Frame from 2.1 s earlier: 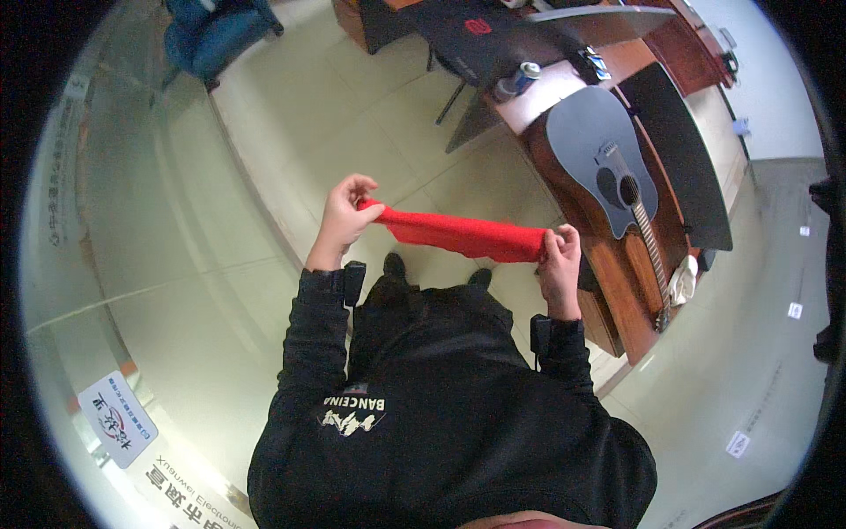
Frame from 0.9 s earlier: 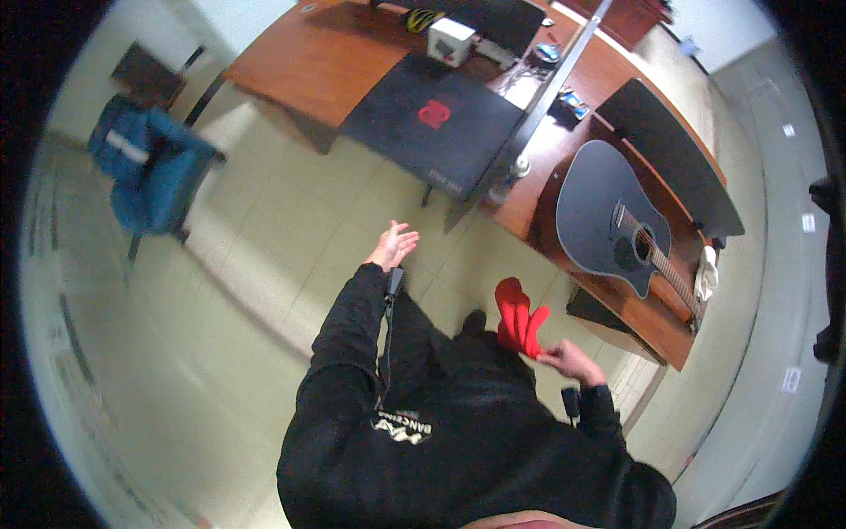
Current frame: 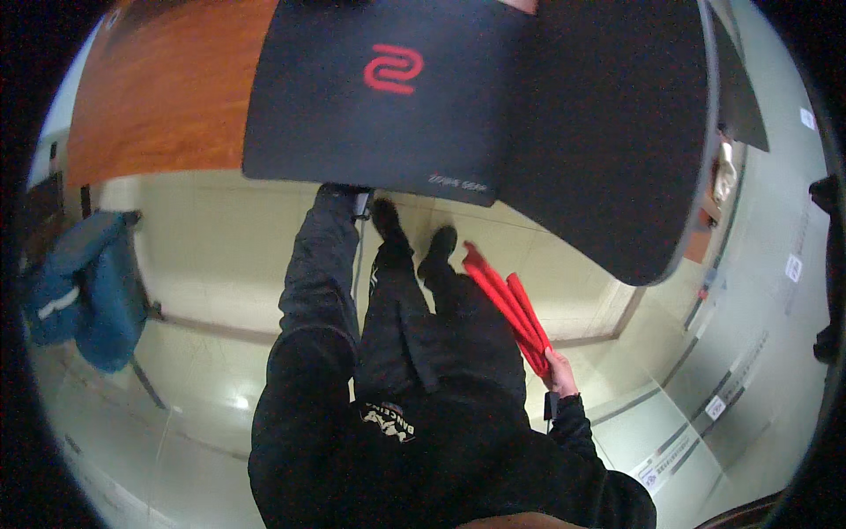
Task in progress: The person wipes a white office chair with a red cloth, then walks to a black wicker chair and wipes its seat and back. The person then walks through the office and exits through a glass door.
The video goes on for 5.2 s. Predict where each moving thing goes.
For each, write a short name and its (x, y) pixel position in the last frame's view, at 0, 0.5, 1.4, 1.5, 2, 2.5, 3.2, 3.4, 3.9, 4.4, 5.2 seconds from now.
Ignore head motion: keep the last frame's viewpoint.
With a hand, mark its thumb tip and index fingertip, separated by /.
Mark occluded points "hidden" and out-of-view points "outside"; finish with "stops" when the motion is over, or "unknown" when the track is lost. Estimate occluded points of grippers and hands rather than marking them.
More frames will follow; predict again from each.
red cloth: (510, 307) (509, 312) (504, 278) (506, 263) (399, 222) (418, 236) (399, 249) (397, 251) (395, 247) (410, 252) (265, 390)
black wicker chair: (352, 198) (319, 206) (313, 310) (318, 306) (310, 317) (289, 324) stops
left hand: (336, 139)/(343, 131) (283, 256)/(280, 249) (313, 391)/(296, 391) (344, 384)/(327, 387) (311, 397)/(305, 398) (289, 300)/(276, 299) (251, 362)/(242, 355) (242, 386)/(232, 376) (253, 356)/(240, 349) (215, 299)/(218, 283) (288, 415)/(293, 411)
right hand: (547, 346)/(536, 345) (544, 324)/(535, 324) (550, 277)/(549, 275) (553, 265)/(556, 260) (483, 231)/(481, 215) (454, 240)/(455, 230) (444, 259)/(440, 246) (439, 256)/(440, 246) (447, 257)/(444, 245) (462, 275)/(469, 268) (259, 412)/(276, 378)

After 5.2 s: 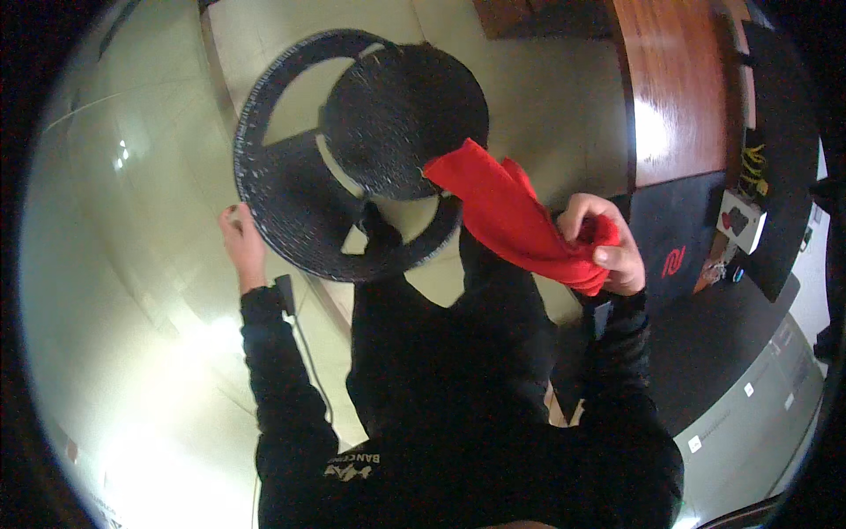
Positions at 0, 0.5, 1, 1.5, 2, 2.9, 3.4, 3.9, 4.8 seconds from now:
red cloth: (516, 218) (410, 105) (366, 122) (374, 97) (391, 108) (440, 118) (423, 164) (444, 78) (316, 238)
black wicker chair: (357, 159) (335, 172) (328, 169) (331, 163) (333, 155) (336, 157) stops
left hand: (239, 209)/(239, 211) (234, 213)/(239, 214) (240, 217)/(252, 221) (246, 222)/(255, 225) (240, 223)/(253, 227) (236, 225)/(246, 227) (234, 224)/(245, 227) (244, 222)/(251, 225) (245, 208)/(256, 208)
right hand: (601, 257)/(572, 240) (406, 117)/(419, 88) (354, 150)/(351, 129) (353, 126)/(357, 99) (381, 131)/(379, 118) (444, 129)/(435, 118) (419, 187)/(412, 183) (444, 68)/(455, 55) (329, 261)/(318, 239)

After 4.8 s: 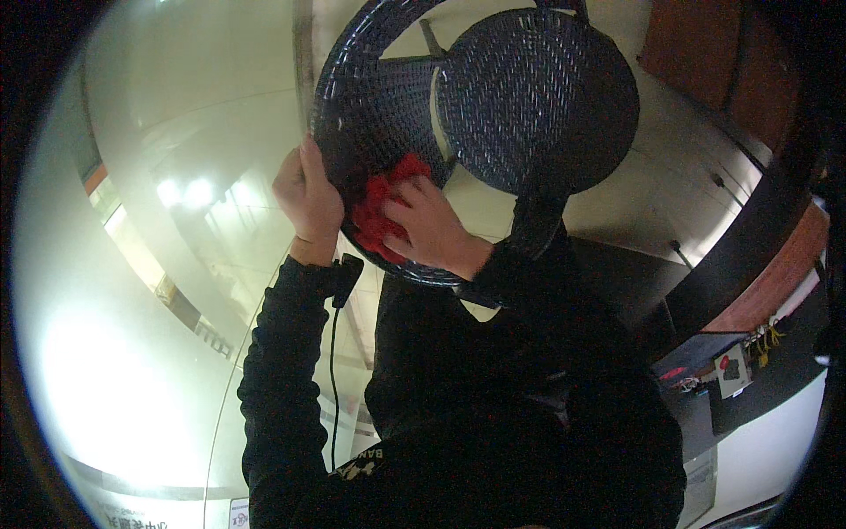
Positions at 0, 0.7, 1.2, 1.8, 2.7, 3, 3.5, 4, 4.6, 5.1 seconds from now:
red cloth: (383, 205) (436, 67) (436, 95) (436, 190) (546, 247) (598, 146) (529, 304) (624, 339) (626, 253) (684, 211)
black wicker chair: (456, 126) (444, 136) (450, 141) (461, 146) (474, 130) (478, 131) (484, 127) (537, 150) (622, 134) (694, 164)
left hand: (306, 140)/(317, 138) (311, 135)/(328, 146) (311, 130)/(326, 148) (319, 128)/(336, 148) (314, 135)/(323, 129) (328, 131)/(334, 122) (332, 130)/(340, 128) (376, 176)/(372, 168) (416, 73)/(413, 77) (673, 151)/(689, 119)
right hand: (390, 240)/(387, 208) (439, 43)/(451, 39) (442, 81)/(452, 75) (435, 195)/(430, 177) (541, 216)/(538, 210) (616, 136)/(613, 125) (551, 282)/(517, 273) (651, 339)/(627, 296) (617, 252)/(654, 220) (686, 210)/(711, 179)

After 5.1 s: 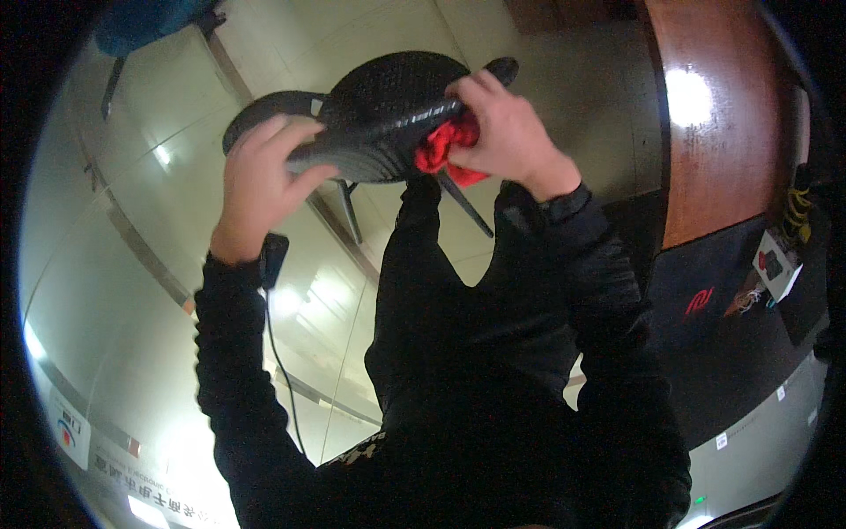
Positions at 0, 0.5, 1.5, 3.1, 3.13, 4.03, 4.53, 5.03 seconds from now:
red cloth: (449, 148) (508, 148) (476, 67) (434, 106) (435, 106) (381, 82) (418, 131) (408, 135)
black wicker chair: (377, 126) (398, 103) (359, 152) (366, 97) (365, 93) (363, 41) (404, 89) (372, 92)
left hand: (322, 158)/(305, 135) (316, 99)/(288, 95) (322, 292)/(299, 258) (299, 158)/(264, 180) (303, 157)/(269, 181) (305, 65)/(297, 125) (362, 69)/(338, 132) (309, 218)/(323, 186)
right hand: (457, 143)/(452, 94) (527, 157)/(545, 131) (462, 38)/(449, 43) (423, 114)/(435, 98) (424, 108)/(435, 94) (351, 141)/(358, 89) (394, 151)/(407, 117) (370, 196)/(373, 151)

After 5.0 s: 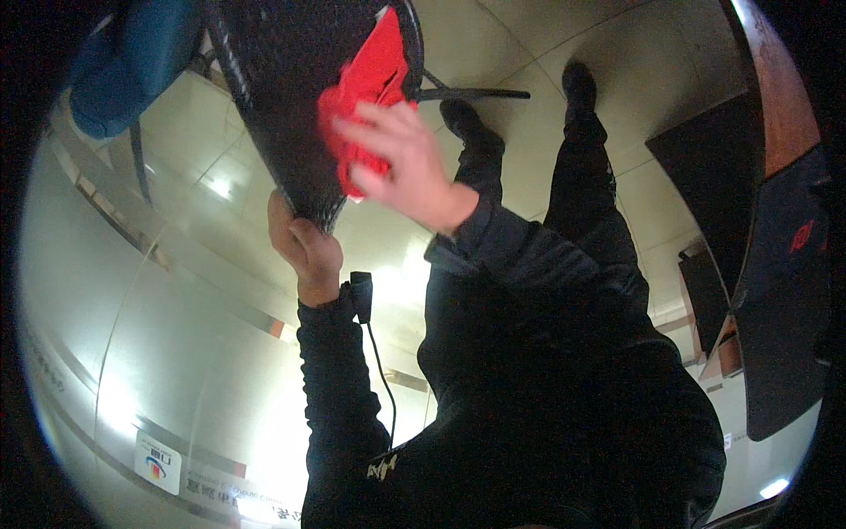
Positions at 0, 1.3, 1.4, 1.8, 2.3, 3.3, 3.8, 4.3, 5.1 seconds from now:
red cloth: (366, 101) (477, 108) (478, 103) (464, 76) (505, 114) (414, 191) (556, 236) (597, 238) (569, 240)
black wicker chair: (307, 79) (375, 89) (378, 82) (398, 52) (482, 43) (488, 122) (506, 111) (400, 191) (389, 236)
left hand: (285, 221)/(309, 181) (388, 210)/(372, 195) (396, 202)/(377, 185) (451, 163)/(418, 115) (564, 161)/(530, 102) (543, 242)/(536, 187) (526, 252)/(535, 221) (410, 294)/(407, 284) (391, 271)/(408, 282)
right hand: (356, 174)/(333, 131) (476, 109)/(473, 90) (472, 114)/(470, 86) (446, 154)/(431, 95) (523, 167)/(512, 151) (461, 171)/(444, 170) (561, 207)/(535, 200) (605, 235)/(609, 156) (555, 217)/(559, 182)

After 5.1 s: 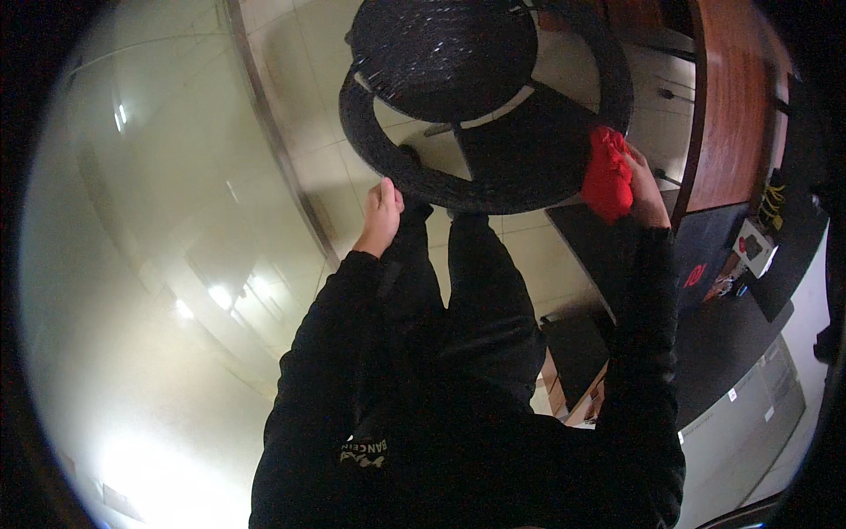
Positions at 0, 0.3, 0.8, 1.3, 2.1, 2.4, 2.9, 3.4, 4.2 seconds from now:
red cloth: (608, 175) (594, 225) (540, 283) (549, 279) (545, 259) (512, 326) (377, 379) (379, 401) (413, 424)
black wicker chair: (482, 103) (502, 117) (540, 159) (621, 186) hidden hidden (653, 438) hidden hidden
left hand: (387, 175)/(394, 199) (371, 179)/(376, 196) (441, 196)/(427, 196) (526, 146)/(503, 143) (584, 115)/(570, 102) (581, 167)/(580, 167) (594, 450)/(595, 445) (531, 478)/(531, 476) (547, 473)/(548, 473)
right hand: (617, 148)/(609, 136) (610, 201)/(600, 188) (565, 267)/(556, 256) (574, 272)/(567, 259) (558, 261)/(557, 244) (526, 334)/(525, 319) (387, 397)/(386, 381) (380, 413)/(382, 405) (411, 431)/(411, 425)

